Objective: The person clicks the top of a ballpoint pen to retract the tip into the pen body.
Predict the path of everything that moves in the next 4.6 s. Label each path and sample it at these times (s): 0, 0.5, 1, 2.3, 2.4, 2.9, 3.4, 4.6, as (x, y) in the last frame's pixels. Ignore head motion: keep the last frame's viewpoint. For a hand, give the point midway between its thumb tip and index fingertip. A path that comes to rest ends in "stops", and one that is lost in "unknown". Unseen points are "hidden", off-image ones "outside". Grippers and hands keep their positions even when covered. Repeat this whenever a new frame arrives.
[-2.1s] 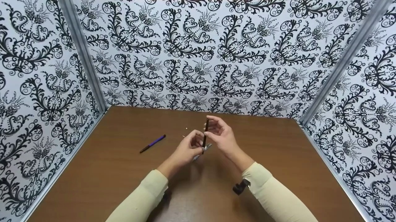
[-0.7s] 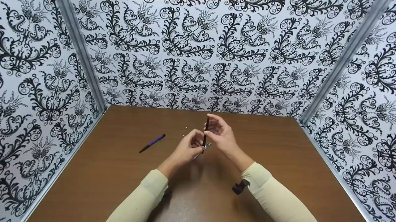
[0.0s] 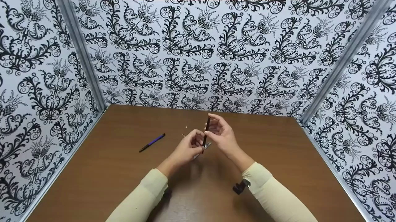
black ballpoint pen: (206, 135) (204, 136) (200, 136) (192, 138) (191, 139) (187, 139) (180, 139) (172, 140)
left hand: (206, 145) (201, 147) (197, 148) (187, 148) (186, 148) (181, 149) (176, 148) (166, 148)
right hand: (208, 125) (210, 126) (209, 129) (206, 134) (205, 134) (201, 135) (195, 135) (186, 135)

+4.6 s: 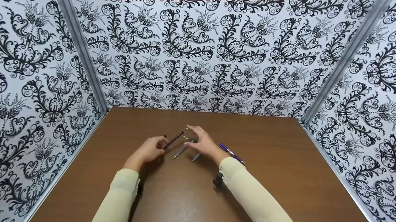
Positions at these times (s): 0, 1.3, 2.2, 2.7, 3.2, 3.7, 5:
left hand: (167, 149) (163, 149) (163, 151) (163, 150) (165, 148) (175, 150) (183, 153)
right hand: (187, 136) (186, 137) (187, 137) (188, 137) (195, 137) (201, 138) (195, 138)

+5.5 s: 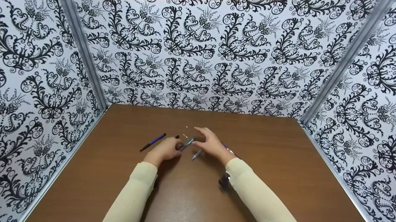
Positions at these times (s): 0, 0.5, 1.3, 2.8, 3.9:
clear pen with teal top: (184, 146) (185, 146) (191, 142) (206, 132) (212, 134)
left hand: (183, 153) (183, 152) (187, 148) (204, 142) (212, 145)
right hand: (195, 137) (196, 137) (199, 132) (212, 123) (214, 123)

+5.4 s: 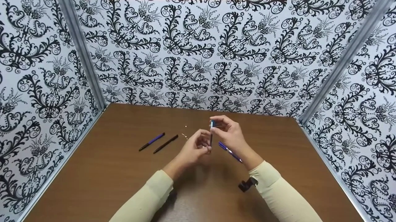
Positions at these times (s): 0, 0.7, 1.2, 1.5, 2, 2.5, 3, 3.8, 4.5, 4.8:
clear pen with teal top: (211, 135) (212, 134) (210, 133) (208, 135) (202, 137) (197, 138) (194, 139) (188, 142) (184, 144) (183, 145)
left hand: (211, 144) (211, 144) (207, 146) (203, 146) (197, 146) (193, 147) (189, 147) (184, 149) (179, 149) (179, 149)
right hand: (212, 125) (212, 124) (214, 125) (214, 125) (212, 129) (211, 131) (207, 132) (203, 134) (199, 135) (198, 135)

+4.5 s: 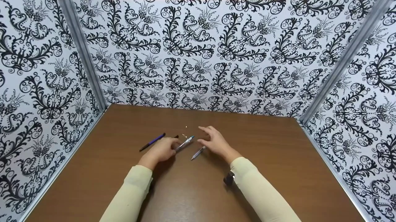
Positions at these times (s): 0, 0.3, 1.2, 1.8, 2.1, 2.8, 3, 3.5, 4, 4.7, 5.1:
left hand: (179, 149) (179, 149) (177, 151) (178, 151) (178, 150) (189, 150) (193, 151) (198, 153) (200, 156) (201, 155) (202, 151)
right hand: (199, 135) (198, 136) (197, 136) (197, 136) (199, 137) (210, 138) (212, 138) (215, 138) stops

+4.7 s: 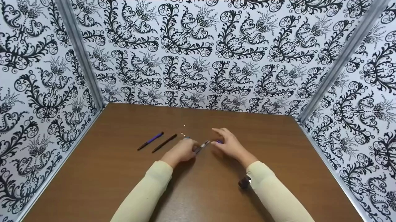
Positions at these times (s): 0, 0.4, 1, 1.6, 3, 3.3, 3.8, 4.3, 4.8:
translucent gray pen: (201, 147) (203, 145) (205, 140) (207, 132) (209, 130) stops
left hand: (199, 154) (201, 150) (203, 145) (204, 140) (209, 139) stops
right hand: (213, 137) (213, 134) (215, 129) (216, 121) (210, 120) stops

